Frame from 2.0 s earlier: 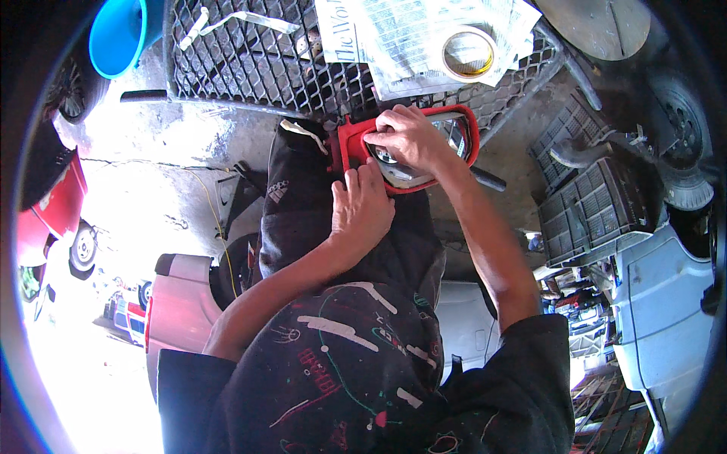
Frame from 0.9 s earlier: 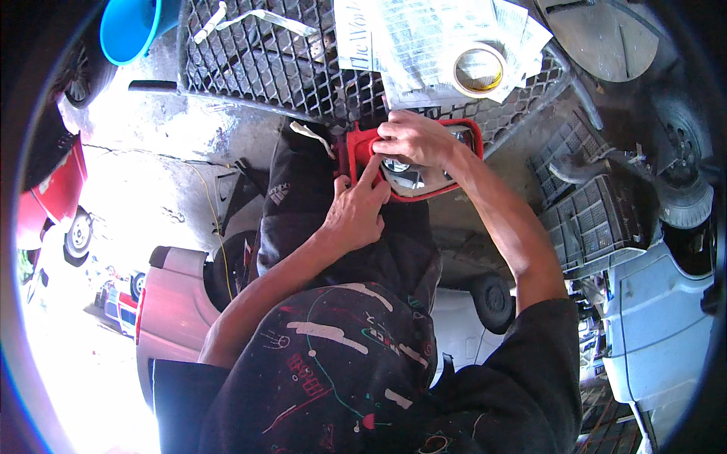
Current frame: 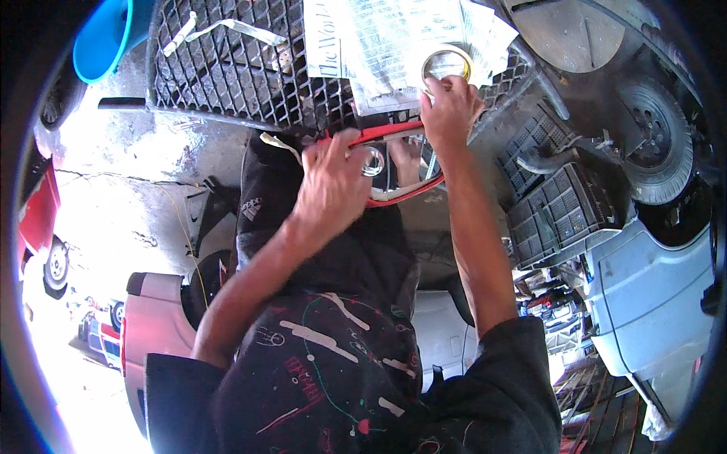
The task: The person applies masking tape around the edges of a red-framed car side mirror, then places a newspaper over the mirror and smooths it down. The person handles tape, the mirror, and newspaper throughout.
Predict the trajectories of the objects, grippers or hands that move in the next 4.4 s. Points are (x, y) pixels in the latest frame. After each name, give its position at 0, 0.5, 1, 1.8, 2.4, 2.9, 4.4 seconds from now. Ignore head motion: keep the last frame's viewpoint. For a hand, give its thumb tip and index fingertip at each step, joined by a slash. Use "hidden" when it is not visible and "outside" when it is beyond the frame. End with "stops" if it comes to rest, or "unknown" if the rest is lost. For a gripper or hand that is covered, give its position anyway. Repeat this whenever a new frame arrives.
red-framed car side mirror: (391, 163) (399, 164) (399, 164) (399, 164) (399, 164) (399, 164) (408, 161)
roll of masking tape: (446, 68) (438, 88) (455, 110) (475, 45) (445, 49) stops
strip of masking tape: hidden hidden (409, 118) (333, 153) (353, 147) (356, 163) (340, 172)
left hand: (363, 177)/(364, 156) (411, 106)/(415, 85) (366, 106)/(366, 99) (257, 165)/(255, 160) (337, 153)/(337, 138) (342, 150)/(347, 145) (341, 144)/(339, 139)
right hand: (424, 96)/(430, 82) (415, 119)/(428, 105) (433, 128)/(454, 94) (488, 65)/(495, 51) (370, 141)/(367, 112) (362, 183)/(368, 181) (346, 195)/(350, 186)

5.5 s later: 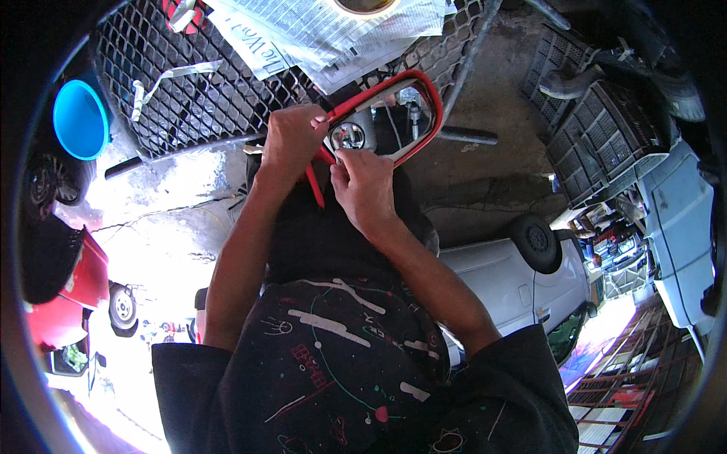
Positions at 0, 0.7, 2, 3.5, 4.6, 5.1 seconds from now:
strip of masking tape: (331, 149) (328, 150) (330, 148) (330, 150) (343, 157) (340, 154)
left hand: (321, 124)/(322, 117) (323, 124)/(320, 124) (324, 126)/(320, 123) (326, 122)/(323, 124) (328, 135)/(330, 136) (312, 158)/(325, 125)
right hand: (335, 169)/(336, 157) (328, 171)/(330, 162) (336, 164)/(339, 150) (332, 164)/(336, 153) (351, 168)/(358, 163) (353, 167)/(361, 164)

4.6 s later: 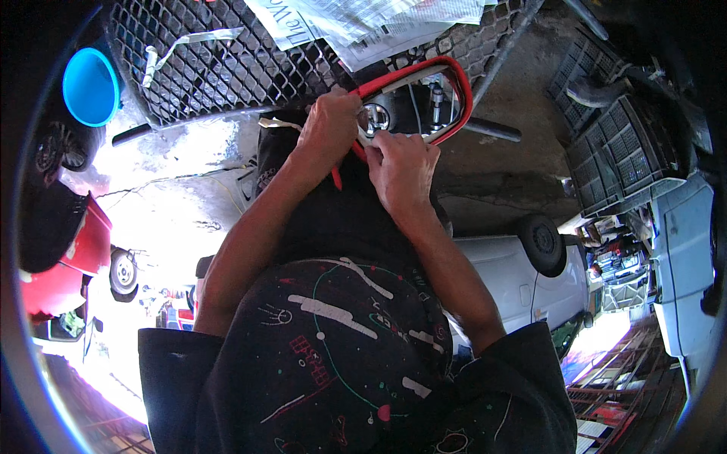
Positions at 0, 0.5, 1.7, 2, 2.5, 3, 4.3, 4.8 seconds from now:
left hand: (349, 113)/(352, 114) (331, 135)/(347, 103) (348, 118)/(355, 88) (343, 127)/(358, 98) (348, 134)/(357, 94) (357, 130)/(363, 105) (371, 150)/(371, 125) (376, 161)/(374, 125)
right hand: (371, 150)/(379, 146) (373, 148)/(381, 146) (374, 151)/(383, 146) (375, 148)/(385, 145) (378, 153)/(394, 151) (388, 157)/(396, 147) (386, 155)/(390, 136) (382, 159)/(373, 129)

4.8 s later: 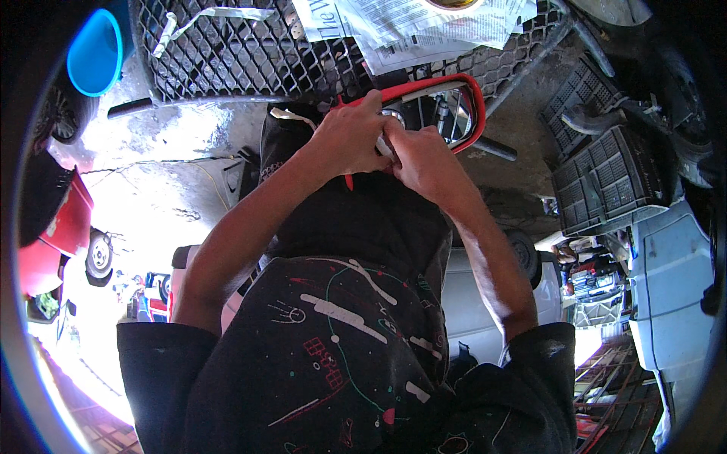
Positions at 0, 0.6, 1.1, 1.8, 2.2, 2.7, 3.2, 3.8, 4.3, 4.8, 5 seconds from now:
red-framed car side mirror: (418, 116) (418, 116) (418, 116) (418, 115) (417, 116) (418, 115) (417, 114) (413, 119) (411, 118) (413, 125) (410, 128)
left hand: (385, 166)/(387, 130) (389, 162)/(386, 128) (386, 162)/(385, 127) (389, 165)/(386, 126) (381, 151)/(382, 130) (377, 138)/(377, 130) (375, 141)/(376, 93) (374, 150)/(377, 116) (376, 152)/(383, 121) stops
right hand: (391, 164)/(388, 135) (408, 171)/(407, 152) (409, 165)/(407, 148) (402, 169)/(402, 156) (400, 162)/(411, 146) (388, 159)/(411, 144) (383, 151)/(410, 145) (416, 111)/(408, 96) (423, 119)/(408, 103) outside (437, 6)/outside

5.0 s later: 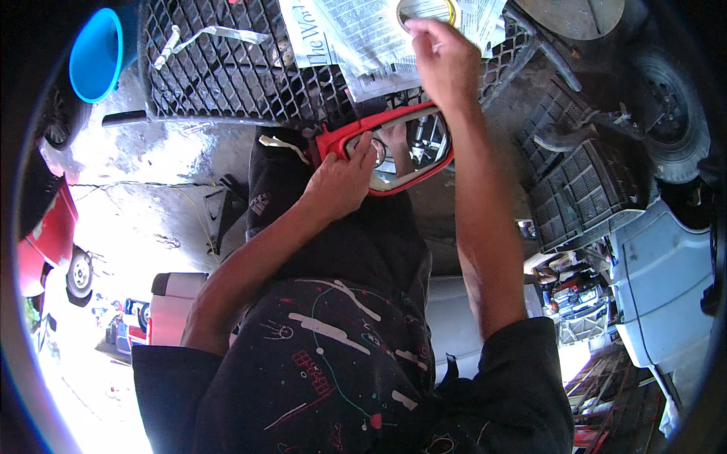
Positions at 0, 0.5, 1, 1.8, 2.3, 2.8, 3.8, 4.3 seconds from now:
roll of masking tape: (426, 12) (426, 12) (426, 12) (382, 58) (454, 100) (470, 76) (425, 6) (425, 6)
strip of masking tape: hidden hidden hidden hidden (371, 107) (305, 87) (336, 184) (353, 177)
left hand: (360, 175)/(367, 147) (365, 180)/(383, 150) (373, 170)/(386, 142) (343, 58)/(342, 44) (303, 116)/(299, 105) (164, 151)/(166, 136) (285, 182)/(297, 179) (332, 195)/(317, 179)
right hand: (415, 35)/(412, 27) (413, 101)/(409, 94) (419, 66)/(423, 51) (380, 91)/(379, 68) (443, 107)/(449, 77) (509, 71)/(503, 63) (373, 220)/(366, 168) (396, 193)/(391, 184)

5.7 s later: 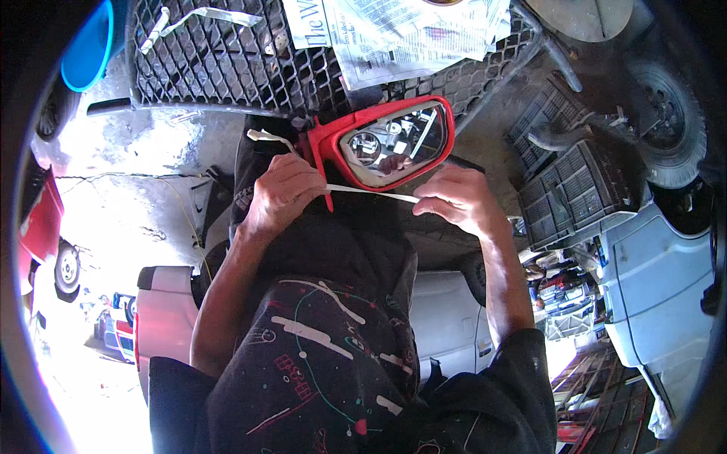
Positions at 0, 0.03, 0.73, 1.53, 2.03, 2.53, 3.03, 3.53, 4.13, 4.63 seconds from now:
strip of masking tape: (370, 193) (372, 195) (394, 244) (398, 227) (377, 167) (386, 117) (397, 116) (396, 111) (396, 114) (353, 139)
left hand: (325, 196)/(325, 185) (324, 195)/(324, 185) (325, 239)/(319, 233) (313, 231)/(321, 225) (317, 179)/(319, 160) (335, 160)/(338, 148) (345, 147)/(347, 135) (346, 147)/(346, 139) (347, 141)/(346, 138) (313, 184)/(315, 171)
right hand: (417, 211)/(419, 195) (417, 216)/(420, 199) (491, 280)/(452, 257) (465, 244)/(451, 227) (444, 160)/(435, 143) (436, 107)/(437, 104) (450, 112)/(456, 114) (445, 105)/(451, 108) (435, 109)/(442, 112) (461, 146)/(458, 159)

